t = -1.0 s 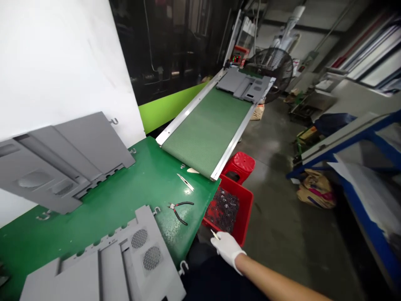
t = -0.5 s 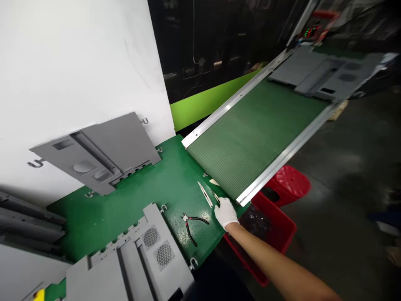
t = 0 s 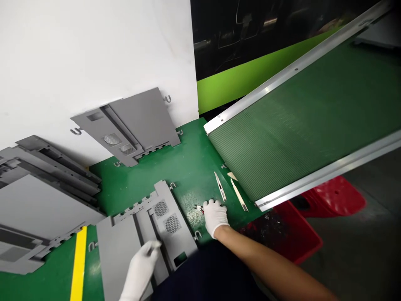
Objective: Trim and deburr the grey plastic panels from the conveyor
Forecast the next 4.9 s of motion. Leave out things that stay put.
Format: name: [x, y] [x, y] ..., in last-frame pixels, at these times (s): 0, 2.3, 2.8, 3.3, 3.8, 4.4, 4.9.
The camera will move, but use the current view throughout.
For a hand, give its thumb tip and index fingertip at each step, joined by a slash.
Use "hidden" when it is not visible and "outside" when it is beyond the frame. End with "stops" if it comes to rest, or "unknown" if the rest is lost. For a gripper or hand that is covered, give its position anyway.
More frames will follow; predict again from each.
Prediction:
grey plastic panel: [143, 242] [147, 231] stops
black-handled cutting pliers: [203, 209] [205, 249] [209, 242] [209, 239] [207, 238] [219, 237] [228, 242]
left hand: [165, 237]/[169, 236] [206, 236]/[198, 237] unknown
right hand: [208, 212]/[207, 208] [210, 254]/[208, 260] [211, 247]/[212, 249] [213, 248]/[213, 248] [211, 247]/[212, 246] [216, 243]/[218, 246] [225, 249]/[226, 256]

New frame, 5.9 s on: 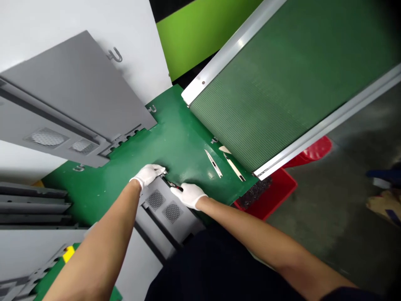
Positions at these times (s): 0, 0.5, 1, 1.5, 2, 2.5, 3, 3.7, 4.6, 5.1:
grey plastic panel: [147, 238] [148, 238] [148, 238] [148, 238] [148, 238] [148, 238] [148, 238] [148, 238] [155, 224] [154, 220]
black-handled cutting pliers: [175, 186] [170, 183] [169, 182] [169, 181] [168, 181] [169, 180] [168, 180] [173, 181] [229, 205] [227, 202]
left hand: [166, 170]/[165, 174] [167, 170]/[165, 174] [167, 170]/[165, 174] [167, 170]/[165, 174] [166, 170]/[165, 174] [165, 168]/[164, 173] [164, 168]/[163, 173] [163, 163]/[162, 168] [184, 223]/[184, 212] unknown
right hand: [171, 189]/[180, 193] [165, 184]/[176, 191] [163, 183]/[174, 190] [163, 182]/[174, 190] [163, 181]/[174, 189] [163, 181]/[175, 187] [162, 182]/[174, 187] [172, 180]/[180, 191] [229, 207]/[228, 222] [226, 203]/[226, 217]

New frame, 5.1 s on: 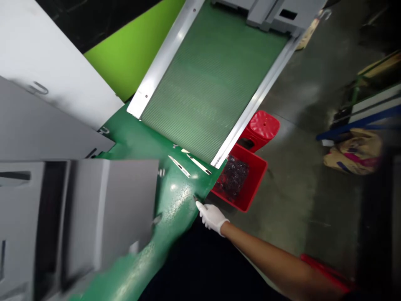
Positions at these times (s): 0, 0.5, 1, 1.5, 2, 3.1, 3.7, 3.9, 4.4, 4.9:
grey plastic panel: [126, 246] [126, 243] [134, 234] stops
black-handled cutting pliers: [199, 201] [200, 203] [196, 205] [185, 200] [183, 201] stops
right hand: [197, 202]/[201, 216] [199, 204]/[201, 216] [192, 208]/[198, 214] [181, 202]/[188, 206] [180, 204]/[190, 208] [179, 204]/[190, 206] stops

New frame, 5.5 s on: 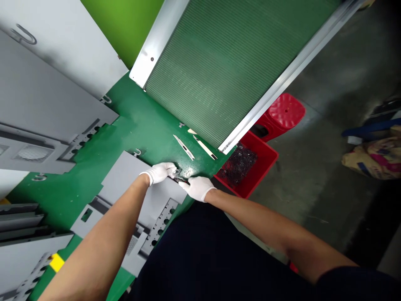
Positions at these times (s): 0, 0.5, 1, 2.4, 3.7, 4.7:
grey plastic panel: [130, 212] [130, 212] hidden [122, 238] stops
black-handled cutting pliers: [183, 181] [206, 192] [206, 190] [145, 180] [141, 181] [138, 180]
left hand: [178, 169]/[174, 174] [218, 178]/[220, 172] unknown
right hand: [180, 184]/[190, 187] [205, 190]/[208, 201] [207, 191]/[210, 201] [139, 182]/[154, 188] [134, 182]/[150, 188] [133, 181]/[148, 187]

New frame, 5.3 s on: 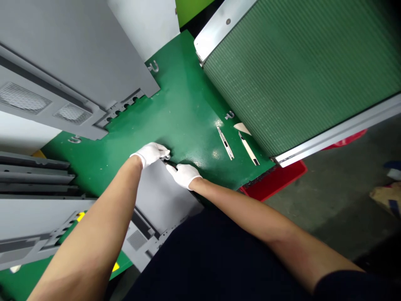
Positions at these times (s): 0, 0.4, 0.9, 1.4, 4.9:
black-handled cutting pliers: [171, 164] [170, 164] [170, 163] [169, 163] [210, 175]
pointed white deburring knife: [226, 144] [226, 144] [226, 144] [226, 144] [226, 162]
right hand: [168, 165]/[176, 174] [167, 166]/[177, 173] [166, 165]/[176, 173] [166, 165]/[176, 173] [232, 166]/[222, 170]

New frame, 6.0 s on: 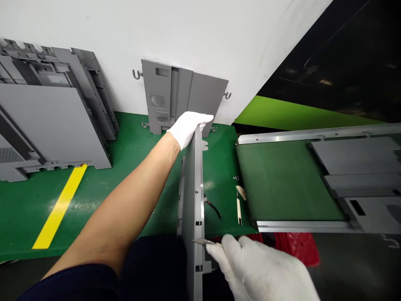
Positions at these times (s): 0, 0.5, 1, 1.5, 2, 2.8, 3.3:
pointed white deburring knife: [207, 242] [210, 254] [212, 244] [213, 246] [213, 250] [212, 257] [222, 238]
right hand: [212, 253]/[234, 269] [207, 265]/[231, 274] [214, 248]/[241, 270] [213, 249]/[241, 272] unknown

